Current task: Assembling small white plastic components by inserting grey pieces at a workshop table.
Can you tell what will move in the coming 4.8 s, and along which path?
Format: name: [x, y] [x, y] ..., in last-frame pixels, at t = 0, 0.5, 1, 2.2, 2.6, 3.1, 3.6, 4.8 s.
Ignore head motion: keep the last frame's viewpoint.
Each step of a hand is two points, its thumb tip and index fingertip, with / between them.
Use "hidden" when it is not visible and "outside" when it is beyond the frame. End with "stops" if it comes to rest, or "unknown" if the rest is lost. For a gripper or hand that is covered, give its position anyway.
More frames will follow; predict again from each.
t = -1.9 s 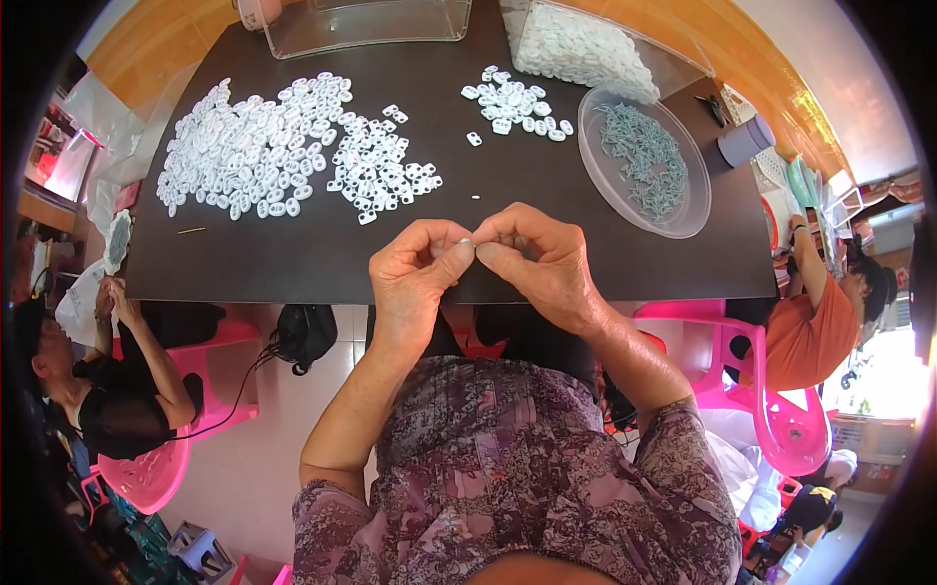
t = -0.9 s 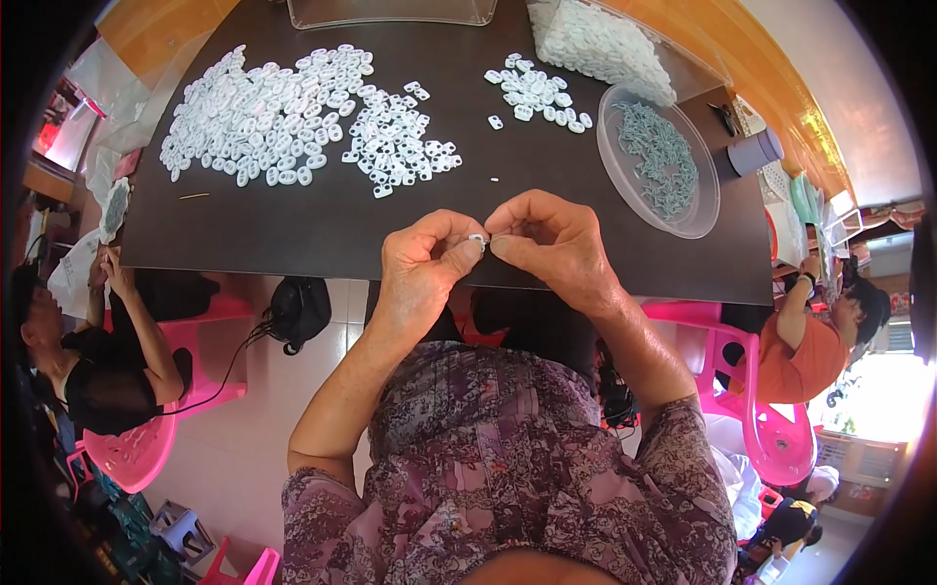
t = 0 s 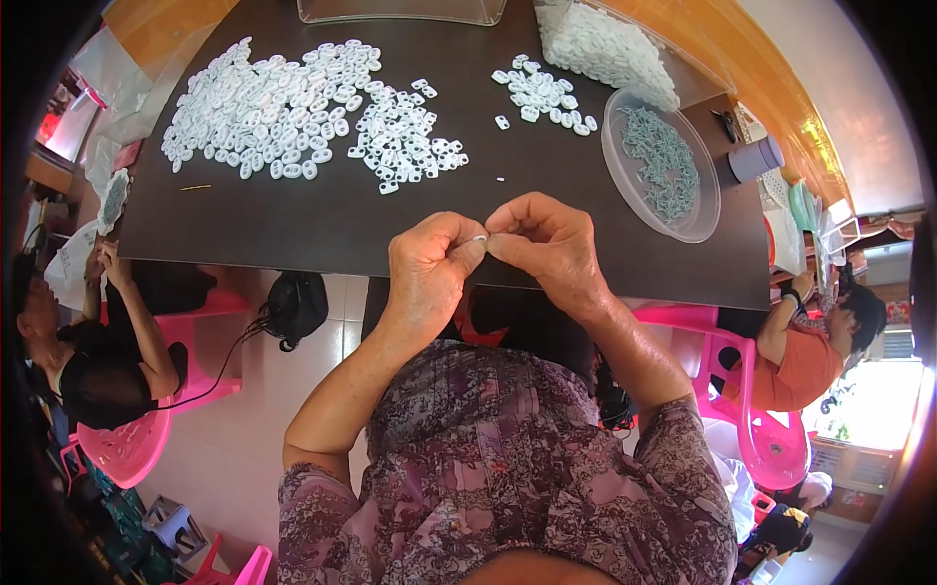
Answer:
white rectangular plastic insert: [479, 240] [477, 219] [467, 207] [470, 216] stops
white plastic cord lock: [529, 113] [529, 113] [529, 113] [520, 126] outside hidden hidden hidden
white plastic cord lock: [499, 76] [499, 76] [499, 76] [499, 76] [499, 76] [502, 80] [495, 82] [683, 2]
left hand: [483, 243]/[481, 242] [483, 225]/[478, 228] [471, 208]/[474, 205] [473, 215]/[476, 211] stops
right hand: [494, 244]/[493, 228] [491, 218]/[491, 207] [546, 124]/[546, 115] [528, 131]/[527, 117] [683, 1]/outside [510, 82]/[513, 76] [505, 82]/[507, 76] [700, 5]/outside

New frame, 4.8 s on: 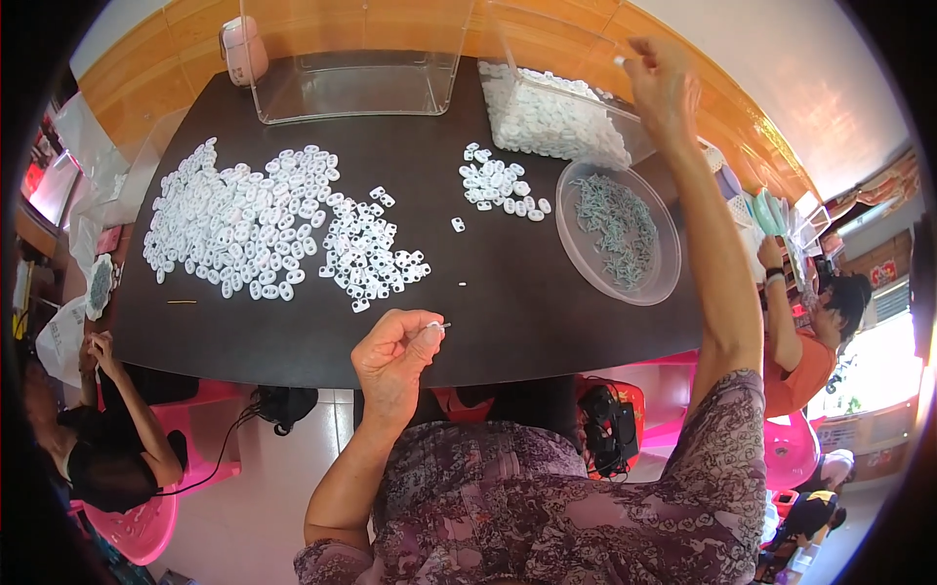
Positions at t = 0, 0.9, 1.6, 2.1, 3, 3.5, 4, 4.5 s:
white oval plastic housing: hidden hidden [504, 263] [509, 273] [454, 313] [447, 318] [442, 326] [444, 329]
right hand: [637, 59]/[636, 46] [496, 182]/[494, 182] [515, 253]/[505, 248] [517, 271]/[514, 264] [467, 311]/[459, 300] [460, 317]/[454, 306] [454, 326]/[446, 320] [451, 342]/[444, 319]

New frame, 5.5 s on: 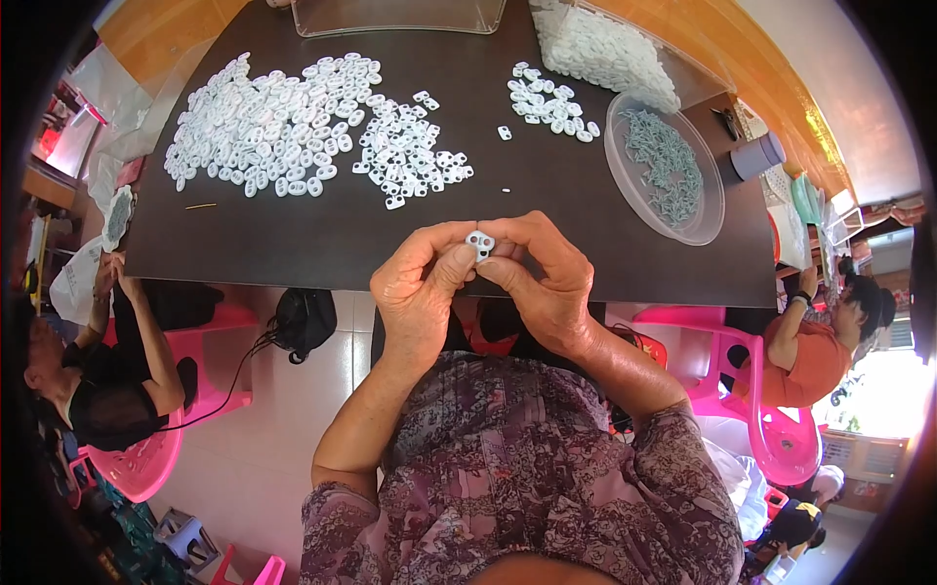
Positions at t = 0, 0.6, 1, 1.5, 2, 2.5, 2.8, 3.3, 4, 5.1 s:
white rectangular plastic insert: [479, 253] [473, 253] [473, 256] [470, 253] [471, 256] [472, 257] [469, 260] [472, 258] [474, 269] [681, 49]
white oval plastic housing: [480, 241] [473, 242] [473, 246] [474, 242] [478, 246] [477, 247] [474, 250] [475, 250] [477, 262] [681, 44]
left hand: [472, 250]/[472, 228] [462, 247]/[465, 231] [460, 248]/[464, 236] [464, 252]/[463, 227] [469, 260]/[467, 226] [466, 260]/[465, 232] [464, 262]/[463, 232] [465, 260]/[463, 232] [459, 274]/[463, 254] [492, 136]/[498, 135]
right hand: [491, 263]/[487, 230] [484, 260]/[481, 229] [480, 256]/[481, 231] [483, 259]/[485, 230] [482, 261]/[483, 233] [483, 262]/[481, 232] [480, 264]/[478, 233] [479, 262]/[478, 234] [467, 273]/[481, 246] [683, 58]/[681, 53]

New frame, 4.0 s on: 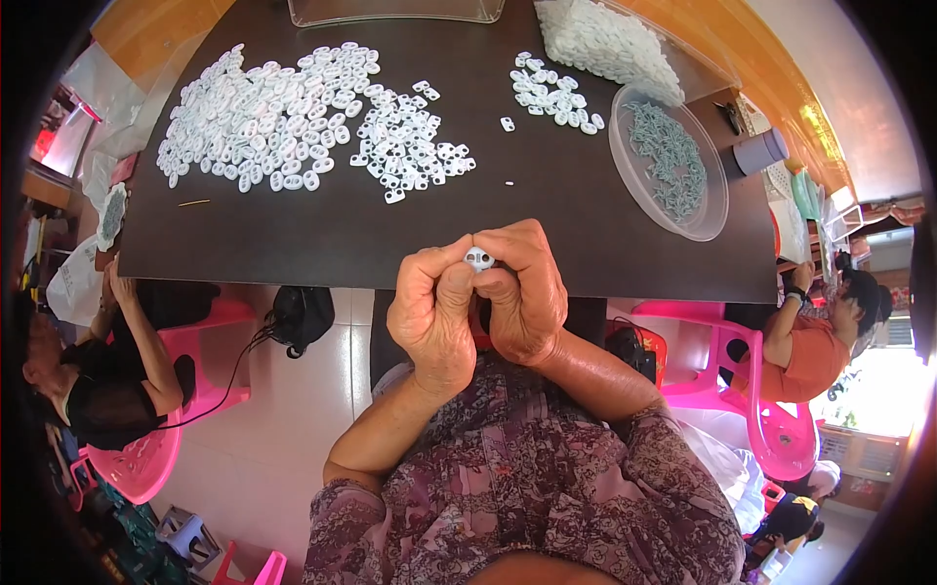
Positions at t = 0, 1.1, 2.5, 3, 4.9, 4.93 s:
white rectangular plastic insert: [477, 265] [688, 41] hidden hidden hidden hidden
white oval plastic housing: [480, 257] [688, 37] hidden hidden hidden hidden
white rectangular plastic insert: [507, 123] hidden [539, 202] hidden [534, 231] [536, 236]
left hand: [462, 270]/[466, 249] [493, 126]/[499, 126] [526, 207]/[524, 190] [548, 186]/[554, 170] [525, 214]/[523, 217] [526, 217]/[524, 220]
right hand: [470, 269]/[485, 241] [690, 51]/[688, 46] [638, 156]/[639, 151] [611, 170]/[607, 150] [544, 223]/[543, 207] [544, 224]/[543, 209]

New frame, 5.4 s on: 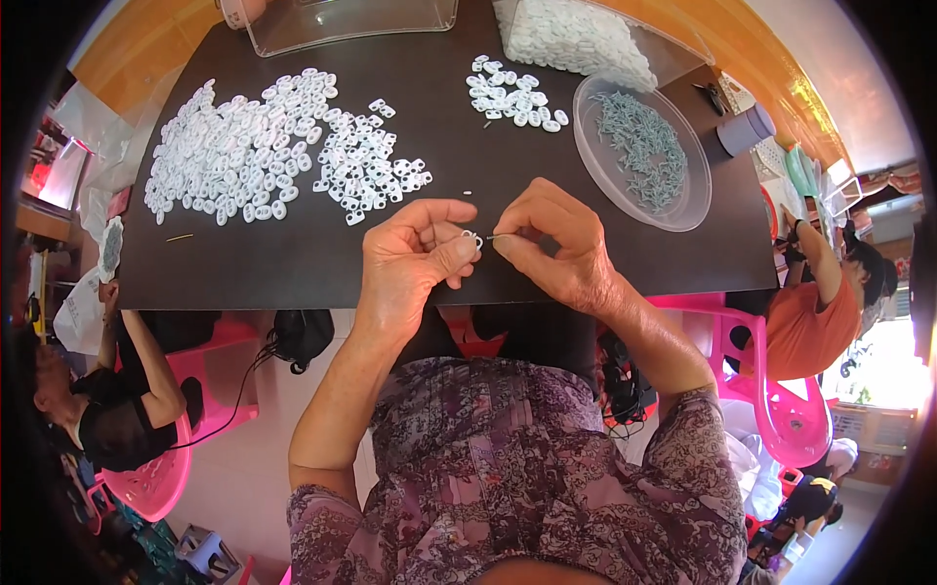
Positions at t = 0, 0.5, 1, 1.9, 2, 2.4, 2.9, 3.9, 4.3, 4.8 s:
white rectangular plastic insert: [471, 241] [483, 261] [467, 261] [458, 253] [459, 254] [460, 256] [458, 257] [455, 251] [459, 234] [459, 240]
small grey spring pin: [490, 237] [484, 246] [479, 250] [469, 257] [470, 256] hidden hidden hidden [471, 232] [473, 240]
left hand: [473, 233]/[473, 223] [479, 249]/[479, 242] [465, 246]/[465, 237] [463, 255]/[464, 247] [465, 256]/[465, 248] [460, 261]/[458, 257] [457, 261]/[458, 247] [455, 255]/[459, 246] [456, 237]/[464, 225] [455, 245]/[463, 234]
right hand: [511, 241]/[512, 236] [500, 250]/[502, 246] [480, 259]/[477, 256] [482, 259]/[479, 251] [482, 259]/[480, 250] [477, 260]/[474, 258] [476, 259]/[473, 260] [475, 251]/[469, 253] [509, 194]/[503, 188] [532, 136]/[525, 129]

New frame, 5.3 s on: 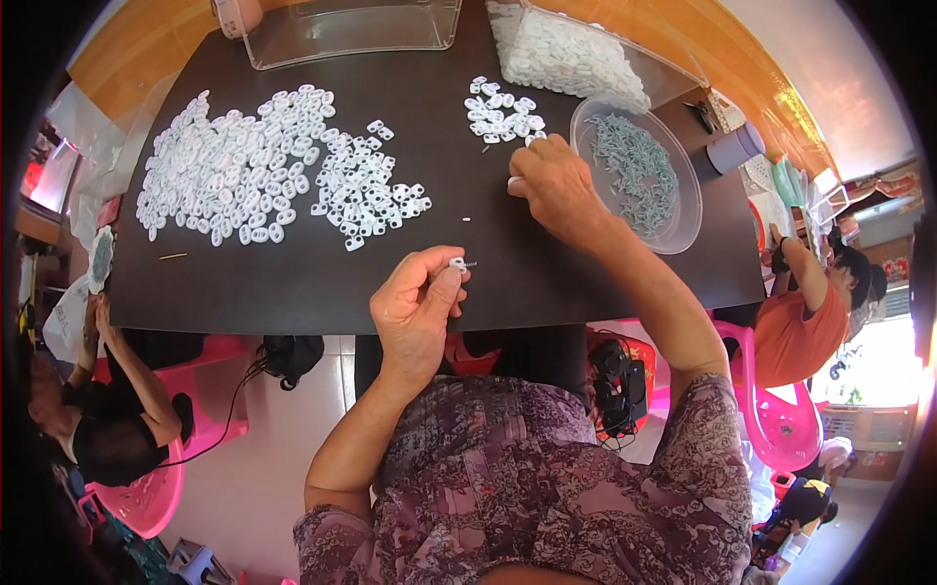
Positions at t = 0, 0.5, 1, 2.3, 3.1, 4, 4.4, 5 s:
white rectangular plastic insert: [458, 265] [458, 268] [477, 279] [479, 285] [480, 295] [476, 311] [478, 320] [477, 308]
small grey spring pin: [470, 263] [468, 260] [488, 274] hidden hidden hidden hidden hidden
white oval plastic housing: [514, 181] [495, 251] [500, 261] [482, 274] [480, 284] [476, 300] [479, 312] [477, 304]
left hand: [453, 270]/[461, 256] [460, 273]/[462, 251] [486, 285]/[480, 259] [466, 277]/[470, 258] [472, 294]/[470, 269] [459, 311]/[463, 291] [462, 329]/[465, 299] [463, 314]/[466, 290]
right hand: [517, 180]/[517, 170] [506, 246]/[499, 242] [513, 257]/[503, 250] [489, 296]/[489, 268] [490, 299]/[495, 271] [479, 315]/[488, 281] [474, 320]/[488, 300] [475, 316]/[486, 286]

